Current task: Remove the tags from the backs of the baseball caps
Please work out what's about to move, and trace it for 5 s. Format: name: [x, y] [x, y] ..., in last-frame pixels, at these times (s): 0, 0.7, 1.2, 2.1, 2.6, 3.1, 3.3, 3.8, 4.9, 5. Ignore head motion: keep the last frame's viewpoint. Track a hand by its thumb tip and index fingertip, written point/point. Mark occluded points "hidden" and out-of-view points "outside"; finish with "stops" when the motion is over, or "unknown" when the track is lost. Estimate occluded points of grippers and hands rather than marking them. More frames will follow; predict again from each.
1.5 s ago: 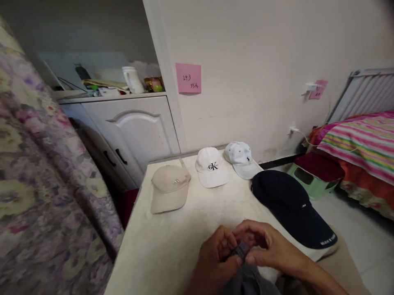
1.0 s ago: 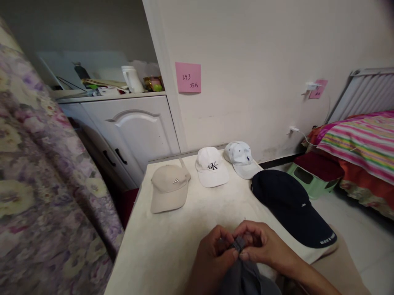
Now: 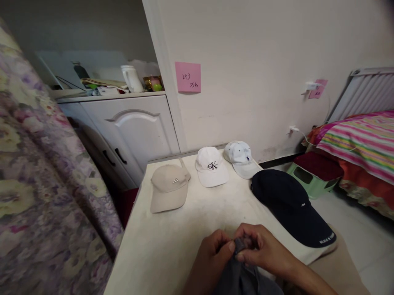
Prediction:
gray "Always" baseball cap: [245, 277] [239, 275] [243, 279] [242, 278] [259, 279] [232, 242] [224, 233] [228, 233] [228, 241] [229, 241]
left hand: [235, 244]/[229, 256] [227, 258]/[222, 259] [240, 247]/[249, 259] [239, 278]/[249, 281] unknown
right hand: [236, 260]/[239, 250] [238, 258]/[241, 247] [240, 267]/[237, 249] [257, 254]/[254, 267] [286, 264]/[276, 262] [247, 212]/[245, 202] [246, 205]/[241, 198] [247, 209]/[239, 199] [256, 224]/[243, 228] [256, 231]/[247, 223]

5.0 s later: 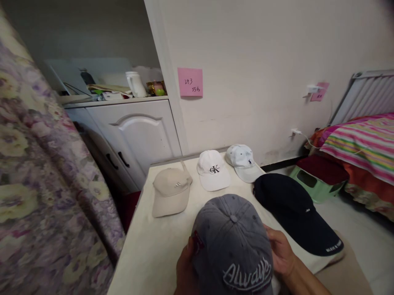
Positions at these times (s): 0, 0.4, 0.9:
left hand: [198, 235]/[200, 238] [198, 245]/[193, 235] [204, 239]/[200, 242]

